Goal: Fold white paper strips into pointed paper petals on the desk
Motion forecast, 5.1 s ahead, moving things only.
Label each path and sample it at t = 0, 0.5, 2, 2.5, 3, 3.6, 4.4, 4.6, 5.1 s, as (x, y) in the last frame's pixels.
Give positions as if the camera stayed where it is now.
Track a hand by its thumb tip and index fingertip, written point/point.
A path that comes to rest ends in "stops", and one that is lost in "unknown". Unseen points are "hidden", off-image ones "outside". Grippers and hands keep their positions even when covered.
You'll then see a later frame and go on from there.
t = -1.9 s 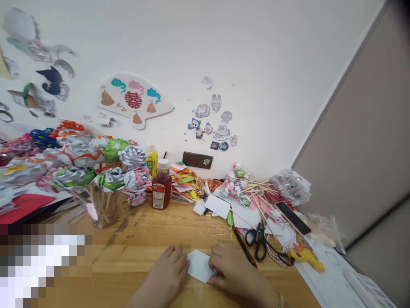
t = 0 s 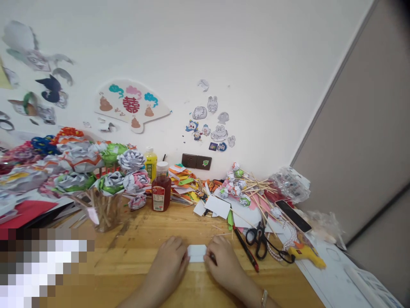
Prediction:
left hand: (185, 252)/(187, 257) (188, 257)/(193, 255) (194, 289)/(205, 272) (195, 285)/(207, 271) (187, 273)/(196, 265) (177, 258)/(185, 259) (182, 257)/(185, 261) (182, 257)/(188, 257) (178, 259)/(191, 248)
right hand: (208, 257)/(207, 260) (209, 255)/(206, 256) (209, 256)/(207, 255) (211, 254)/(196, 247) (211, 258)/(196, 253) (206, 256)/(202, 254) (205, 260)/(204, 256) (205, 260)/(203, 257) (211, 256)/(206, 254)

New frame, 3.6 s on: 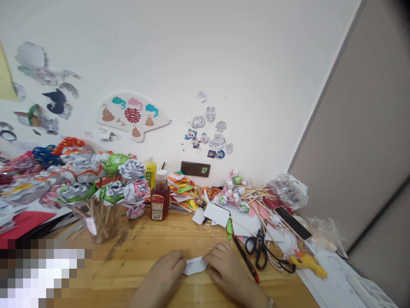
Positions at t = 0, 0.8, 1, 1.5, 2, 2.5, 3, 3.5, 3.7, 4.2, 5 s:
left hand: (176, 270)/(184, 271) (181, 269)/(184, 273) (181, 269)/(187, 269) (177, 271)/(190, 259) (181, 269)/(190, 264) (181, 271)/(190, 263) (186, 265)/(187, 269) (188, 259)/(187, 266) (187, 259)/(187, 265) (186, 260)/(186, 263) (189, 264)/(191, 267)

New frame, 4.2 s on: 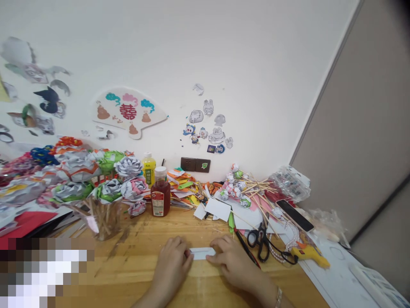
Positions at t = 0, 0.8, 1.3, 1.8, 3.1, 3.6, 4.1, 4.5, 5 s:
white folded paper strip: (201, 253) (199, 252) (200, 256) (201, 257) (200, 263) (201, 270) (201, 263) (188, 234) (159, 224)
left hand: (189, 253)/(189, 257) (191, 257)/(194, 260) (189, 253)/(189, 257) (199, 280)/(204, 250) (191, 262)/(190, 273) (199, 270)/(193, 283) unknown
right hand: (212, 258)/(205, 261) (207, 253)/(206, 258) (208, 254)/(202, 253) (202, 293)/(200, 249) (205, 260)/(205, 267) (202, 272)/(204, 278) (212, 261)/(212, 273) (216, 246)/(210, 250) (227, 228)/(218, 218)

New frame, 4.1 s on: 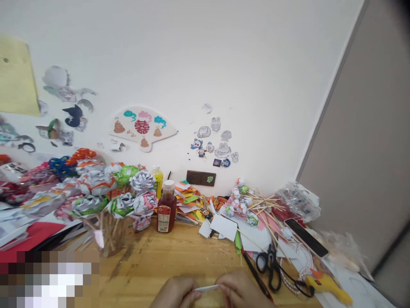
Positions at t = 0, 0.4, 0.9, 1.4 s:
white folded paper strip: (207, 287) (194, 252) (164, 239) (164, 239)
right hand: (219, 285)/(219, 301) (224, 268)/(217, 272) (235, 247)/(224, 236) (230, 233)/(227, 237)

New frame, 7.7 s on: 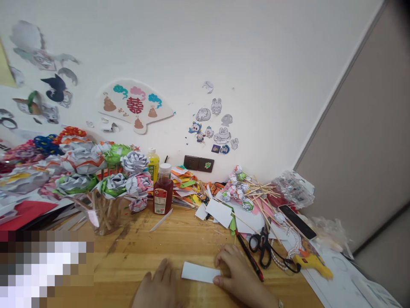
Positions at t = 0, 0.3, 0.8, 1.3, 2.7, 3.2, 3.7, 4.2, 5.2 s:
left hand: (170, 292)/(180, 266) (190, 277)/(200, 270) (197, 274)/(197, 285) (195, 305)/(195, 299) (196, 290)/(193, 286) (194, 287)/(194, 286) (193, 285)/(194, 291) (195, 279)/(196, 284) (191, 286)/(194, 290)
right hand: (218, 284)/(217, 270) (209, 287)/(206, 276) (212, 274)/(202, 280) (202, 301)/(202, 298) (199, 289)/(202, 284) (197, 288)/(201, 284) (199, 286)/(201, 285) (200, 287)/(201, 284) (200, 299)/(199, 289)

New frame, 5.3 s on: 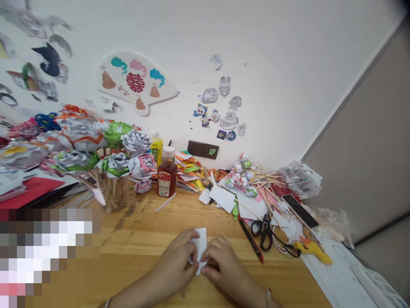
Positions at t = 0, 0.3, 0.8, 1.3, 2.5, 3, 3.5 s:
white folded paper strip: (201, 251) (200, 250) (201, 250) (200, 251) (206, 254) (206, 259) (206, 250)
left hand: (193, 264)/(196, 265) (195, 263)/(196, 265) (192, 265)/(195, 266) (193, 267)/(196, 262) (194, 278)/(206, 262) (203, 279)/(210, 268) unknown

